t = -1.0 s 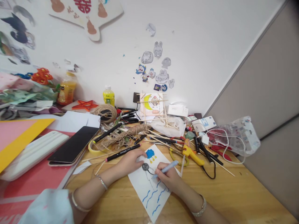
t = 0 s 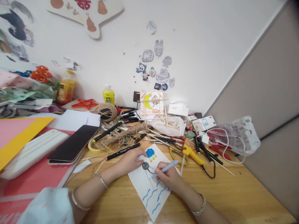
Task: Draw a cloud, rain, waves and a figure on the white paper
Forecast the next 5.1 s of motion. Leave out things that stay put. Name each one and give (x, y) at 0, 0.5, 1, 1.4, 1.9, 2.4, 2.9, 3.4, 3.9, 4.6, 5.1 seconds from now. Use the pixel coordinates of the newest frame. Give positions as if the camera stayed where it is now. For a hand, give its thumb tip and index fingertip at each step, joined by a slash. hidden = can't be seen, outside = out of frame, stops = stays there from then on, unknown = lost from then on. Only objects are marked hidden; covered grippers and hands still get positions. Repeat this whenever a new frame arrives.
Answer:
light blue pen: (166, 169) (165, 168) (166, 167) (166, 167) (166, 167) (167, 166) (167, 166) (169, 164) (174, 162) (168, 167) (168, 166)
left hand: (142, 160)/(148, 157) (142, 160)/(147, 158) (141, 161)/(148, 158) (142, 160)/(148, 158) (142, 161)/(147, 158) (142, 161)/(147, 158) (142, 160)/(147, 158) (140, 160)/(147, 155) (136, 155)/(146, 150) (143, 164)/(149, 154) (144, 164)/(148, 155)
right hand: (154, 169)/(159, 177) (154, 169)/(159, 176) (155, 169)/(158, 176) (155, 170)/(160, 177) (156, 169)/(161, 176) (156, 168)/(161, 176) (157, 169)/(163, 175) (159, 165)/(162, 173) (160, 159)/(161, 163) (156, 166)/(160, 175) (155, 166)/(160, 173)

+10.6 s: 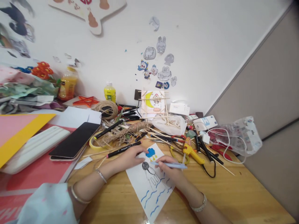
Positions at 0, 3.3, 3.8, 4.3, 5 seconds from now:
light blue pen: (171, 166) (170, 160) (167, 169) (165, 182) (163, 183)
right hand: (158, 162)/(156, 164) (162, 159)/(159, 157) (152, 171)/(151, 172) (149, 183)/(149, 189) (148, 185)/(149, 191)

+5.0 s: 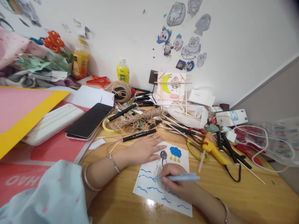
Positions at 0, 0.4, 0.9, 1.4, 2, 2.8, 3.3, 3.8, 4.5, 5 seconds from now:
light blue pen: (179, 178) (180, 179) (180, 179) (181, 182) (181, 179) (182, 177) (182, 172) (182, 171) (185, 165) (184, 168)
right hand: (162, 176)/(162, 182) (162, 176)/(163, 183) (162, 176)/(162, 182) (162, 176)/(162, 181) (163, 174)/(161, 178) (164, 172)/(162, 176) (166, 167)/(165, 172) (166, 167)/(164, 171) (170, 159)/(171, 166) (169, 161)/(169, 167)

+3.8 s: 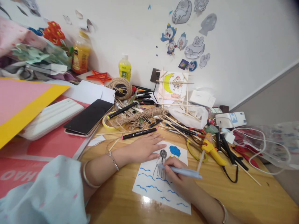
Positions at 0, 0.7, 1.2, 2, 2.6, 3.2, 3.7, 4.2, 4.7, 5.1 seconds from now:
light blue pen: (181, 171) (185, 165) (184, 168) (184, 169) (184, 170) (184, 172) stops
right hand: (166, 166)/(164, 170) (170, 158)/(170, 166) (169, 161)/(168, 166) (168, 162)/(167, 168) (168, 164)/(166, 169) (168, 165)/(166, 169) (168, 167)/(166, 171) stops

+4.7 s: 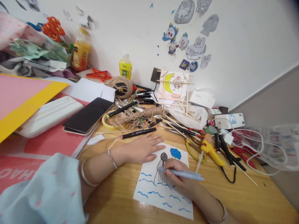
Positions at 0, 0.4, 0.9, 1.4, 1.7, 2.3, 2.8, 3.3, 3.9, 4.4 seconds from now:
light blue pen: (183, 174) (183, 173) (183, 167) (194, 154) (188, 156) (186, 158) stops
white paper with drawing: (164, 182) (164, 182) (164, 182) (168, 171) (168, 175) stops
left hand: (156, 158)/(165, 148) (156, 158)/(165, 148) (157, 158)/(165, 148) (158, 151)/(161, 144) (158, 160)/(169, 150) stops
right hand: (166, 168)/(163, 171) (166, 168)/(164, 173) (168, 164)/(167, 169) (184, 147)/(179, 155) (176, 150)/(174, 158) (172, 152)/(173, 160) (172, 152)/(173, 161) (173, 152)/(173, 161) (174, 151)/(175, 161) (174, 152)/(175, 161)

